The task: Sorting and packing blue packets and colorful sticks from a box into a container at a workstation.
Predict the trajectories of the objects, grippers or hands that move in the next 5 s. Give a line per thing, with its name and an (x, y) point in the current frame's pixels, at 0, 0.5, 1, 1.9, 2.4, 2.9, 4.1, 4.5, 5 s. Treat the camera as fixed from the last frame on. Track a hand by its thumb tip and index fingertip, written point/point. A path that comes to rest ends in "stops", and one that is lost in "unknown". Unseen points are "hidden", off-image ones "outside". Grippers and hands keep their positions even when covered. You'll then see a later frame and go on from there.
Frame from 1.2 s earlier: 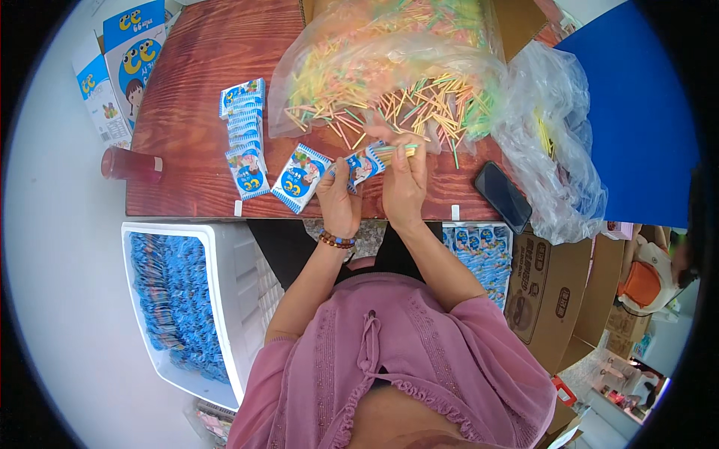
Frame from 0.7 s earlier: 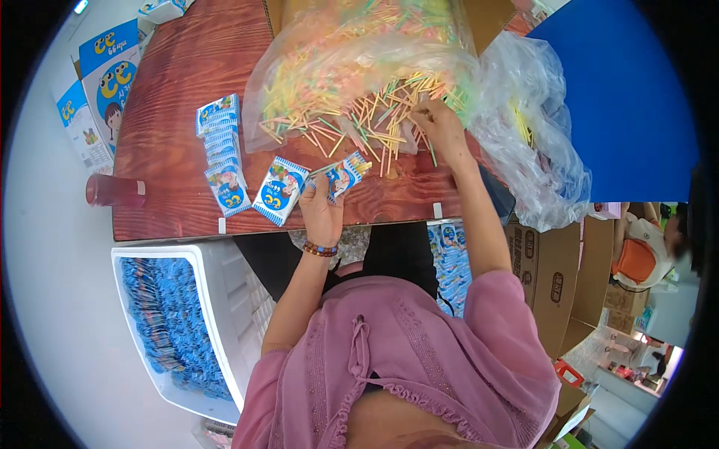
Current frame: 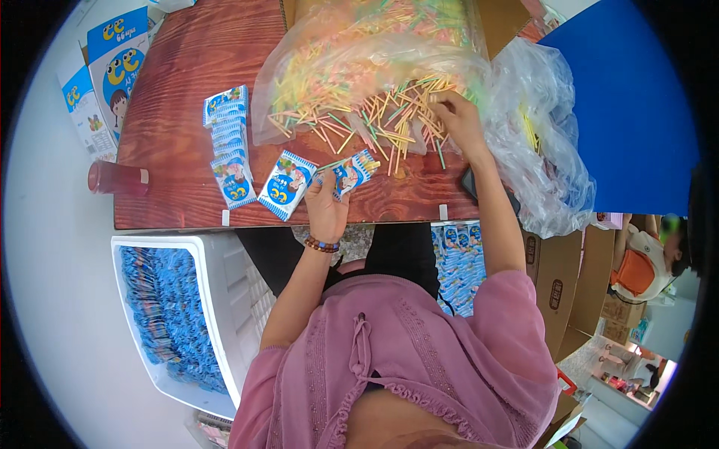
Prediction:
blue and white candy packet: (354, 174) (350, 174) (341, 172) (342, 174) (341, 173) (344, 175) (331, 180) (276, 189) (239, 179)
thin candy stick: (435, 103) (374, 154) hidden hidden hidden hidden hidden hidden hidden
thin yellow candy stick: hidden hidden hidden hidden (431, 108) (367, 154) hidden hidden hidden
left hand: (328, 172)/(334, 169) (325, 171)/(334, 167) (320, 173)/(330, 162) (318, 172)/(324, 164) (315, 172)/(325, 166) (317, 173)/(329, 166) (318, 185)/(324, 167) (277, 195)/(274, 187) (259, 184)/(214, 177)
right hand: (430, 109)/(432, 110) (375, 163)/(372, 155) (363, 176)/(358, 161) (434, 124)/(435, 120) (434, 117)/(434, 107) (384, 146)/(378, 139) (349, 158)/(342, 143) (277, 173)/(278, 174) (238, 168)/(248, 164)

